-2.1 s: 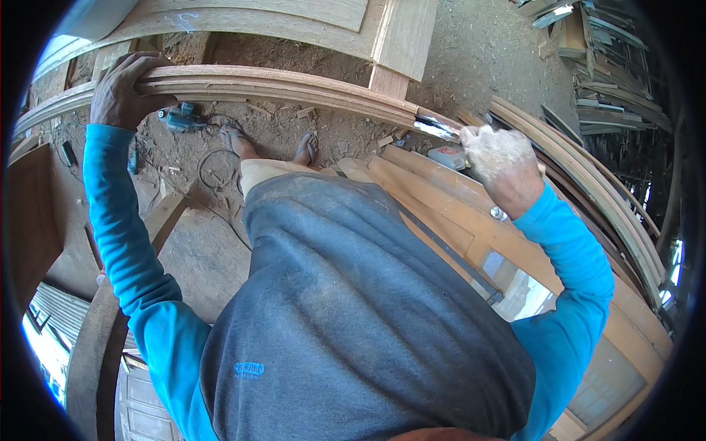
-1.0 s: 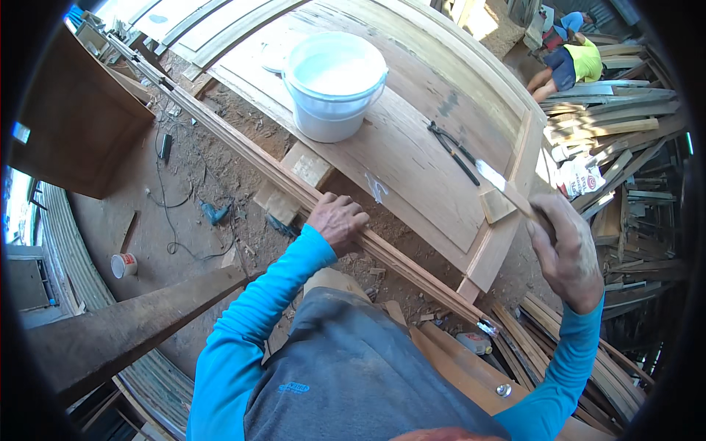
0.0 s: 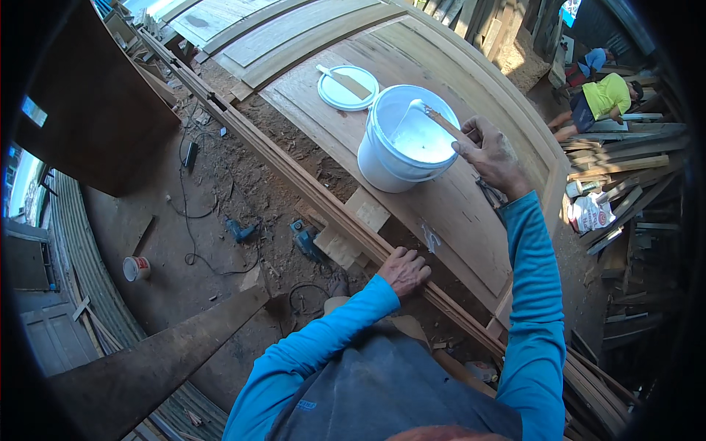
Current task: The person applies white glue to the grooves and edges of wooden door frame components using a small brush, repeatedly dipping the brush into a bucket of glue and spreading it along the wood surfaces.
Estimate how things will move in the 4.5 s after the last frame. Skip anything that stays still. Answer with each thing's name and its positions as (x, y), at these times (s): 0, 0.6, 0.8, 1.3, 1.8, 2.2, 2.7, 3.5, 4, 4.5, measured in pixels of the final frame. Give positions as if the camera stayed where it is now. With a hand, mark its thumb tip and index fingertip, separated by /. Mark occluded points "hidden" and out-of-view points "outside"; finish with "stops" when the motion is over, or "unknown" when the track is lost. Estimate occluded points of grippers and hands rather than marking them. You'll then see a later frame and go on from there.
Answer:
flat wooden glue applicator stick: (443, 123) (463, 107) (519, 135) (552, 349) (517, 361) (516, 363) (516, 363) (509, 358) (518, 363) (511, 360)
long grooved wooden door stile: (331, 209) (347, 224) (356, 229) (422, 283) (426, 286) (430, 290) (436, 295) (439, 302) stops
left hand: (416, 278)/(421, 270) (410, 292)/(422, 266) (408, 292)/(422, 265) (431, 309)/(439, 279) (432, 306)/(436, 275) (432, 310)/(438, 279) (432, 307)/(440, 278) (432, 310)/(440, 282) stops
right hand: (456, 141)/(464, 132) (453, 126)/(465, 122) (505, 156)/(517, 150) (551, 362)/(556, 354) (524, 371)/(526, 369) (524, 379)/(527, 373) (525, 376)/(527, 374) (514, 372)/(517, 365) (525, 376)/(527, 372) (516, 371)/(515, 369)

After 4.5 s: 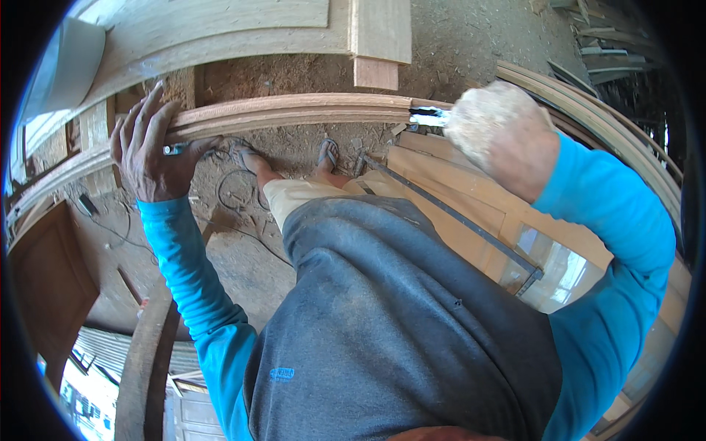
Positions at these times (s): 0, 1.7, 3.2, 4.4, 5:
flat wooden glue applicator stick: (443, 116) (433, 142) (466, 142) (509, 113) hidden
long grooved wooden door stile: (210, 120) (199, 115) (170, 126) (170, 130) (99, 161)
left hand: (218, 136)/(174, 99) (205, 132)/(174, 100) (189, 143)/(172, 100) (186, 141)/(169, 97) (214, 138)/(191, 94)
right hand: (467, 134)/(464, 131) (454, 167)/(454, 155) (458, 161)/(456, 163) (515, 140)/(515, 118) unknown

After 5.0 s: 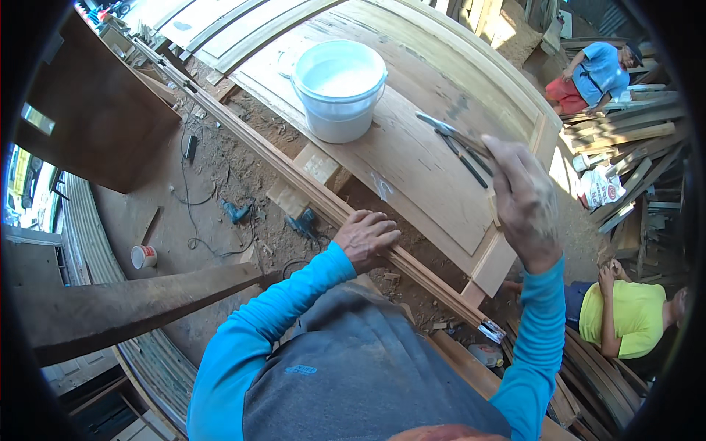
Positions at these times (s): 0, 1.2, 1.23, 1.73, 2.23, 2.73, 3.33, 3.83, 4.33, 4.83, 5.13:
flat wooden glue applicator stick: (461, 138) (429, 92) (442, 112) (520, 323) (508, 336) (494, 334) (476, 343) (471, 341) (480, 343) (483, 343) (497, 352)
long grooved wooden door stile: (309, 190) (336, 206) (335, 206) (378, 238) (379, 239) (383, 240) (378, 236) stops
left hand: (385, 264)/(400, 234) (386, 262)/(401, 230) (385, 262)/(400, 228) (389, 257)/(389, 216) (388, 255)/(386, 215) (392, 260)/(392, 222) (388, 263)/(395, 226) stops
right hand: (490, 158)/(482, 134) (434, 90)/(430, 77) (455, 104)/(449, 89) (526, 335)/(527, 328) (515, 348)/(516, 345) (493, 352)/(497, 348) (469, 358)/(463, 353) (466, 356)/(471, 351) (471, 356)/(477, 353) (483, 362)/(490, 354) (491, 367)/(498, 359)

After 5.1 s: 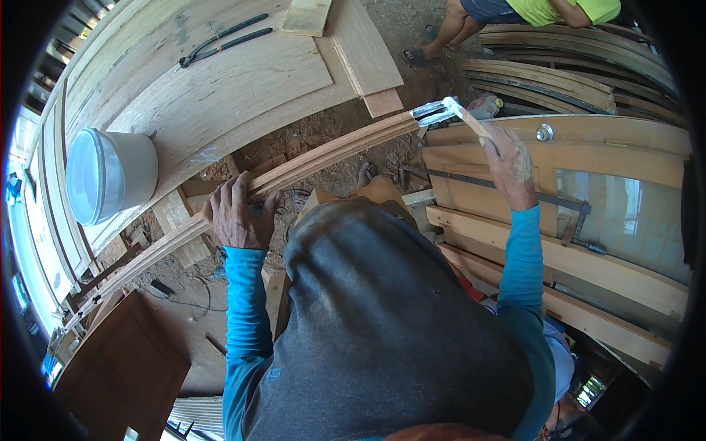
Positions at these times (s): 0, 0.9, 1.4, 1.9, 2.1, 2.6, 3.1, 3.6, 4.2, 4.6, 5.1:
flat wooden glue applicator stick: (471, 121) (469, 131) (471, 120) (466, 111) (478, 97) (472, 106) (478, 100) (493, 92) (374, 78) (148, 132) (89, 155)
long grooved wooden door stile: (245, 194) (229, 198) (232, 197) (237, 201) (238, 203) (230, 208) (224, 211) (218, 216) (197, 205) stops
left hand: (277, 198)/(245, 175) (268, 196)/(241, 176) (274, 196)/(241, 174) (271, 199)/(237, 176) (274, 197)/(235, 176) (275, 197)/(233, 178) (272, 198)/(232, 180) (274, 198)/(233, 172) (216, 242)/(189, 241) (181, 306)/(175, 306) (188, 295)/(179, 298)
right hand: (483, 139)/(481, 125) (482, 149)/(483, 136) (486, 136)/(483, 133) (487, 113)/(483, 115) (493, 100)/(490, 102) (485, 108)/(484, 108) (490, 106)/(492, 107) (505, 100)/(503, 104) (400, 94)/(391, 75) (165, 120)/(153, 112) (86, 142)/(89, 132)

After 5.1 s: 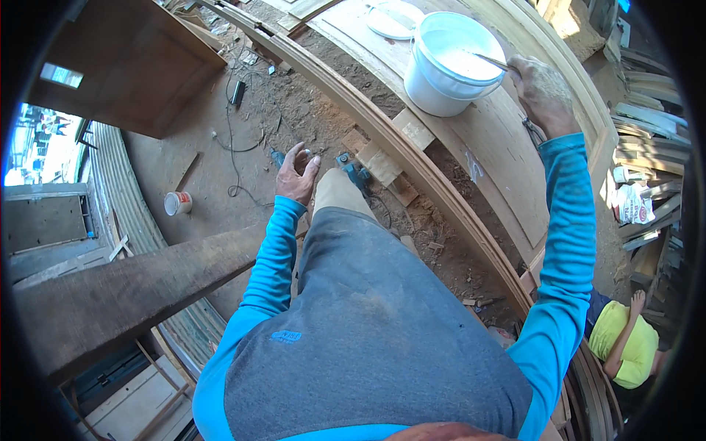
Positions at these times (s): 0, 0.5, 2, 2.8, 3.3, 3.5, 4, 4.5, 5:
flat wooden glue applicator stick: (493, 62) (480, 65) (496, 129) (479, 94) (486, 85) (487, 89) (493, 81) (311, 61) (280, 70)
long grooved wooden door stile: (375, 123) (375, 123) (328, 133) (331, 127) (348, 117) (357, 116) (375, 112) (388, 113) (382, 104)
left hand: (317, 159)/(302, 143) (265, 65)/(250, 48) (249, 43)/(269, 26) (256, 34)/(272, 25) (255, 37)/(270, 26) (258, 36)/(271, 26) (268, 37)/(277, 27) stops
right hand: (514, 68)/(513, 65) (481, 63)/(497, 69) (486, 131)/(494, 148) (482, 95)/(497, 101) (477, 89)/(496, 103) (474, 93)/(491, 107) (472, 75)/(492, 96) (300, 59)/(321, 64) (268, 82)/(282, 78)

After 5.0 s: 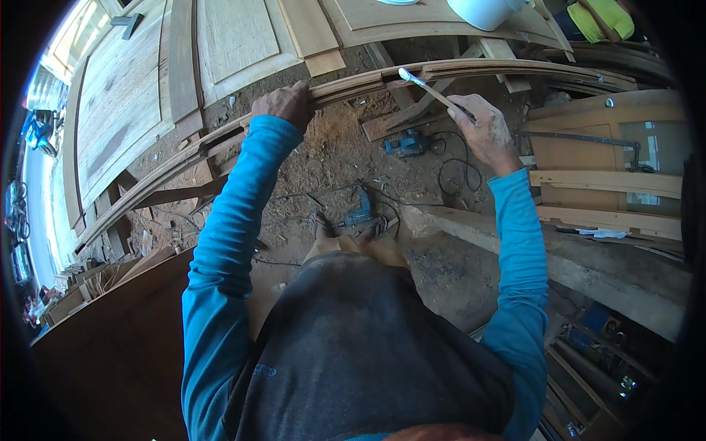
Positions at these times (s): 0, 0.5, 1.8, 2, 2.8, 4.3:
flat wooden glue applicator stick: (437, 95) (407, 93) (440, 110) (419, 95) (407, 110) (437, 117)
long grooved wooden door stile: (359, 84) (351, 89) (277, 123) (305, 108) (323, 96) (330, 106)
left hand: (310, 106)/(297, 99) (305, 111)/(296, 105) (327, 119)/(318, 96) (305, 120)/(303, 98) (312, 118)/(303, 104) (310, 122)/(310, 99)
right hand: (453, 111)/(452, 97) (437, 104)/(434, 93) (451, 120)/(441, 105) (444, 106)/(436, 95) (428, 142)/(426, 118) (448, 122)/(443, 123)

